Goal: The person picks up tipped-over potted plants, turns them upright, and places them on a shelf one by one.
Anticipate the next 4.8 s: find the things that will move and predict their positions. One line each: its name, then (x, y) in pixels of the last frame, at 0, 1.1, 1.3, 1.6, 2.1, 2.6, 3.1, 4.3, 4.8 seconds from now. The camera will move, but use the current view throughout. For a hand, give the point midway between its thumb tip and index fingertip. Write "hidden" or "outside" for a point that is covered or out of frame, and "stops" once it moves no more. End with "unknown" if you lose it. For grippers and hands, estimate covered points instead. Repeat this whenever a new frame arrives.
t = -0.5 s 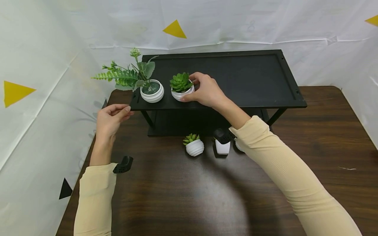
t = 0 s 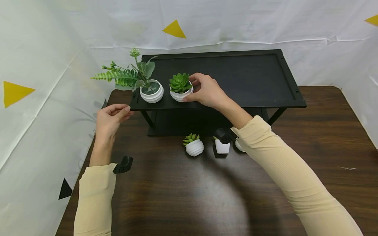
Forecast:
right hand: (188, 91) (198, 96) (200, 99) (205, 101) (213, 105) (223, 109) (233, 114) (247, 129) (251, 135)

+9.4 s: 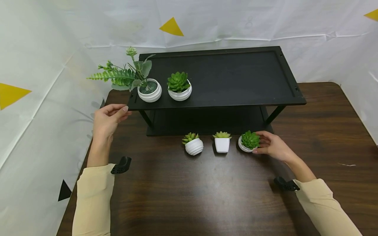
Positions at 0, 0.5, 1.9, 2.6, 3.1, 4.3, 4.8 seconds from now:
green succulent in round white ribbed pot: (249, 142) (249, 141) (248, 141) (248, 139) (246, 136) (236, 117) (229, 103)
right hand: (252, 141) (251, 142) (248, 142) (249, 140) (246, 137) (237, 120) (231, 108)

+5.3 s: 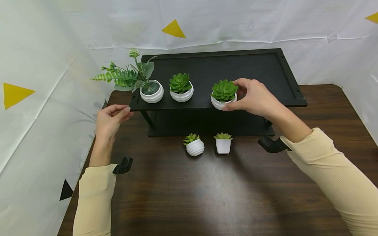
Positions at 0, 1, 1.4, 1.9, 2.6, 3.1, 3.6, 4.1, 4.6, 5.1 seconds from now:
green succulent in round white ribbed pot: (224, 95) (215, 87) stops
right hand: (226, 99) (217, 92) (216, 90) (214, 90) (215, 89) (218, 91) (223, 96) (228, 103) (232, 112) (232, 118)

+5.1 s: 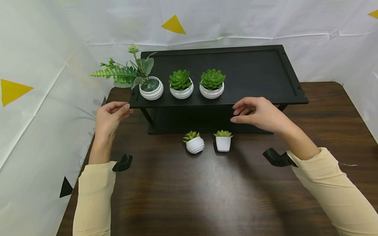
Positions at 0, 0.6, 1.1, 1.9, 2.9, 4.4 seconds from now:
right hand: (232, 116) (231, 125) (229, 134) (230, 141) stops

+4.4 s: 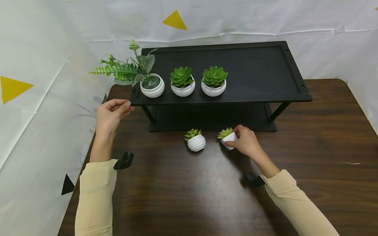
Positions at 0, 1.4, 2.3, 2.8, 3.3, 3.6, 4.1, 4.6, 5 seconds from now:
yellow-green succulent in square white pot: (228, 139) (230, 139) (232, 138) (238, 138) stops
right hand: (230, 137) (231, 136) (236, 136) (242, 138) stops

